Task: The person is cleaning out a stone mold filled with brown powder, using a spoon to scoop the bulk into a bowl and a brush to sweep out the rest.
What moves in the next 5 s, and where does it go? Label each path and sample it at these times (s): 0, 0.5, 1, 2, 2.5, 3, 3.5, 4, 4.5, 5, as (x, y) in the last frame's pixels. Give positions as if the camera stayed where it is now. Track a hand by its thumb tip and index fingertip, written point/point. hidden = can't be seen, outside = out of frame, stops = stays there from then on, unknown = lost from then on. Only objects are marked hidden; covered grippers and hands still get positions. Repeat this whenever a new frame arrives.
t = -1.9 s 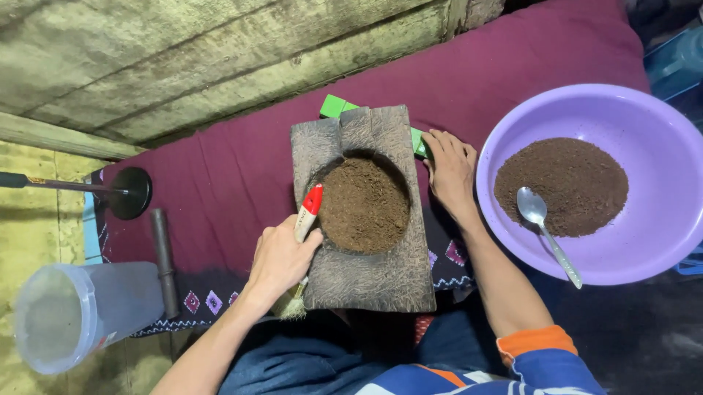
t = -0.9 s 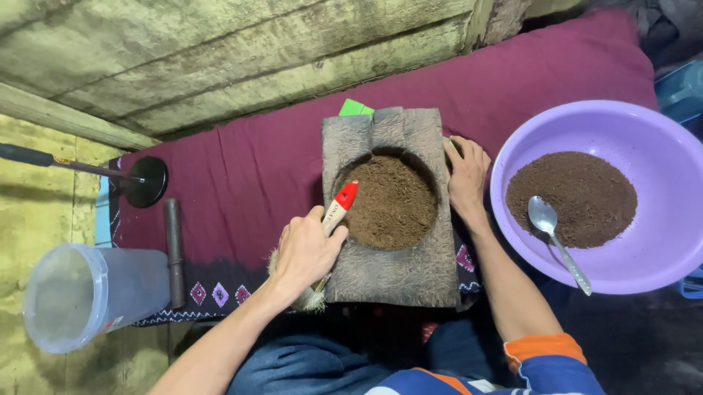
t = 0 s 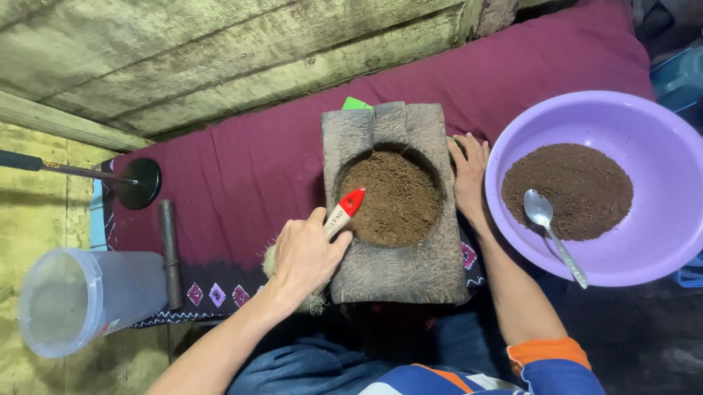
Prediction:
stone mold block: (393, 204) (412, 202) (412, 204) (413, 199) (415, 196) (411, 197) (404, 196) (394, 207) (390, 210) (385, 208)
red-tipped paintbrush: (333, 225) (354, 227) (364, 217) (364, 217) (366, 219) (362, 222) (355, 218) (339, 223) (339, 228) (333, 223)
long green box: (357, 105) (349, 104) (343, 106) stops
left hand: (348, 235)/(327, 222) (378, 237)/(350, 221) (396, 219)/(359, 215) (391, 211)/(365, 211) (399, 214)/(370, 215) (392, 218)/(365, 217) (383, 215)/(359, 215) (361, 215)/(337, 213) (361, 223)/(340, 216) (353, 218)/(335, 219)
right hand: (443, 163)/(444, 140) (477, 165)/(465, 142) (492, 188)/(480, 168) (507, 236)/(492, 218) (493, 252)/(472, 239) (488, 277)/(464, 258) (481, 273)/(453, 255) (472, 284)/(455, 264) (467, 288)/(449, 300) (468, 286)/(453, 296)

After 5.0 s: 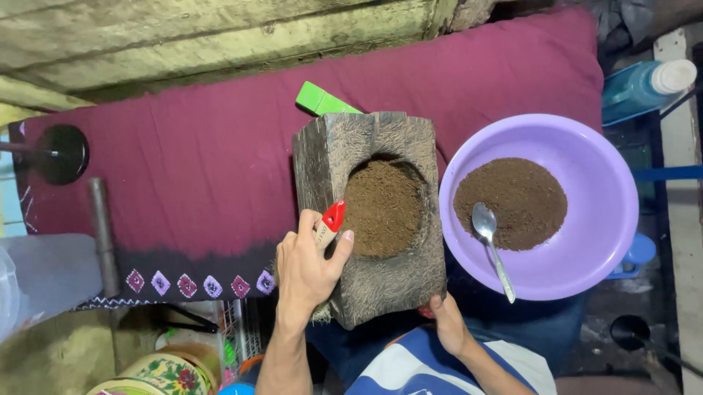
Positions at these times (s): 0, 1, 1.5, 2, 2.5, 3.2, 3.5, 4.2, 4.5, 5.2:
stone mold block: (371, 217) (387, 213) (374, 209) (384, 193) (365, 209) (354, 204) (339, 203) (324, 232) (324, 232) (340, 211)
red-tipped paintbrush: (324, 236) (339, 236) (319, 225) (320, 211) (297, 212) (285, 206) (270, 207) (230, 221) (293, 211) (286, 204)
metal spoon: (491, 247) (491, 247) (491, 247) (491, 247) (473, 235) (458, 219) (445, 218) (466, 215) (509, 187) (562, 201)
left hand: (347, 234)/(325, 231) (365, 232)/(344, 232) (346, 225)/(326, 223) (345, 211)/(324, 210) (322, 212)/(309, 212) (319, 203)/(301, 211) (304, 212)/(289, 214) (250, 222)/(249, 218) (278, 227)/(297, 178) (283, 223)/(273, 172)
right hand: (437, 296)/(420, 300) (438, 294)/(417, 286) (423, 289)/(407, 281) (426, 313)/(420, 302) (492, 303)/(493, 305) (453, 272)/(457, 257) (450, 265)/(452, 249) (490, 245)/(475, 223) (530, 228)/(521, 208) (574, 246)/(575, 229)

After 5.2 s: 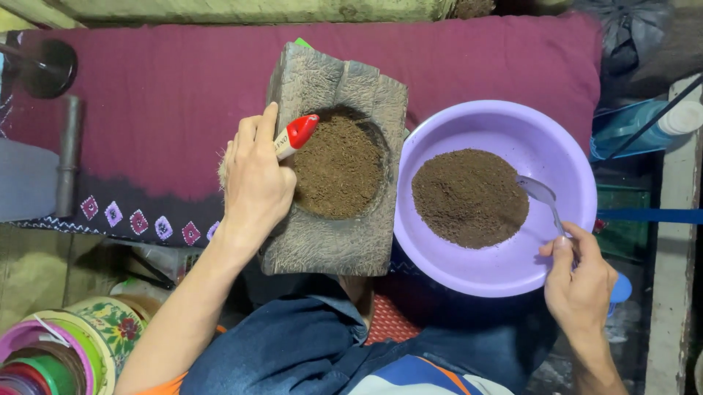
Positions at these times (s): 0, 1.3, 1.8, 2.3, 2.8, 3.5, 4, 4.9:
stone mold block: (335, 162) (324, 172) (329, 179) (330, 181) (326, 178) (324, 176) stops
red-tipped paintbrush: (279, 146) (270, 168) (262, 185) (268, 182) (263, 181) (259, 179) stops
metal spoon: (551, 206) (346, 115) (347, 120) (335, 121) (327, 123) (312, 137) (303, 155) (300, 163)
left hand: (272, 166)/(271, 109) (276, 154)/(275, 131) (272, 161)/(275, 129) (282, 163)/(271, 132) (281, 160)/(267, 128) (273, 161)/(263, 129) stops
right hand: (563, 241)/(565, 226) (377, 127)/(356, 104) (376, 139)/(359, 116) (364, 138)/(348, 117) (354, 140)/(341, 123) (334, 145)/(328, 141) (327, 156)/(319, 154) (322, 166)/(317, 160)

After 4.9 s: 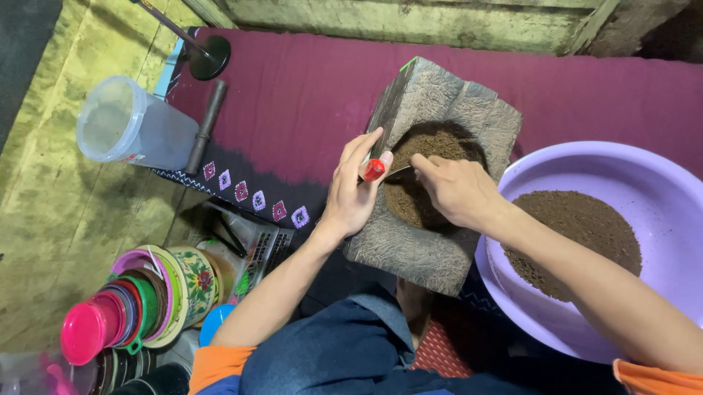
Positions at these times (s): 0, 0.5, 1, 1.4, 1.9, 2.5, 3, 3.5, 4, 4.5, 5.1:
red-tipped paintbrush: (371, 170) (371, 170) (370, 169) (371, 171) (372, 172) (374, 171) (373, 168) (371, 167) (373, 169) (374, 186) (378, 178)
metal spoon: (404, 170) (407, 173) (421, 192) (423, 210) (417, 176) (412, 176) (404, 184) (413, 189) (424, 193) (429, 202) (429, 188)
left hand: (389, 154)/(381, 128) (388, 157)/(381, 130) (388, 156)/(379, 128) (388, 158)/(380, 131) (390, 158)/(381, 130) (390, 162)/(380, 131) (390, 162)/(380, 130) (387, 159)/(378, 129) (384, 155)/(383, 132) (391, 164)/(390, 130) (393, 154)/(397, 120)
right hand: (427, 174)/(422, 169) (432, 172)/(426, 169) (458, 181)/(436, 171) (463, 191)/(438, 189) (441, 171)/(439, 170) (436, 168)/(427, 168) (430, 174)/(420, 173) (445, 177)/(428, 174) (459, 181)/(437, 176) (462, 190)/(442, 186) (448, 181)/(447, 179)

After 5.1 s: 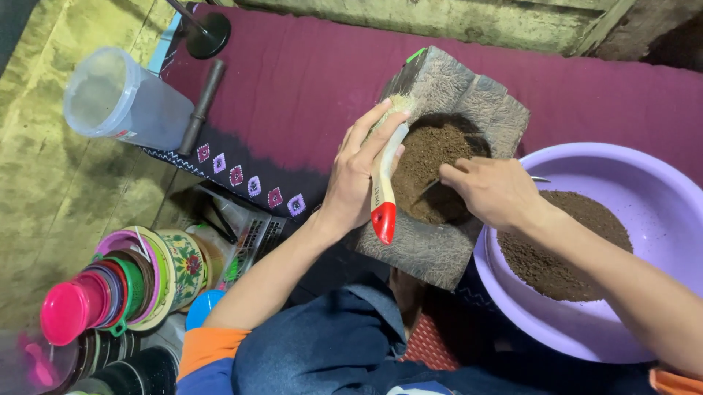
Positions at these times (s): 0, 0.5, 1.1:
red-tipped paintbrush: (386, 168) (394, 174) (398, 174)

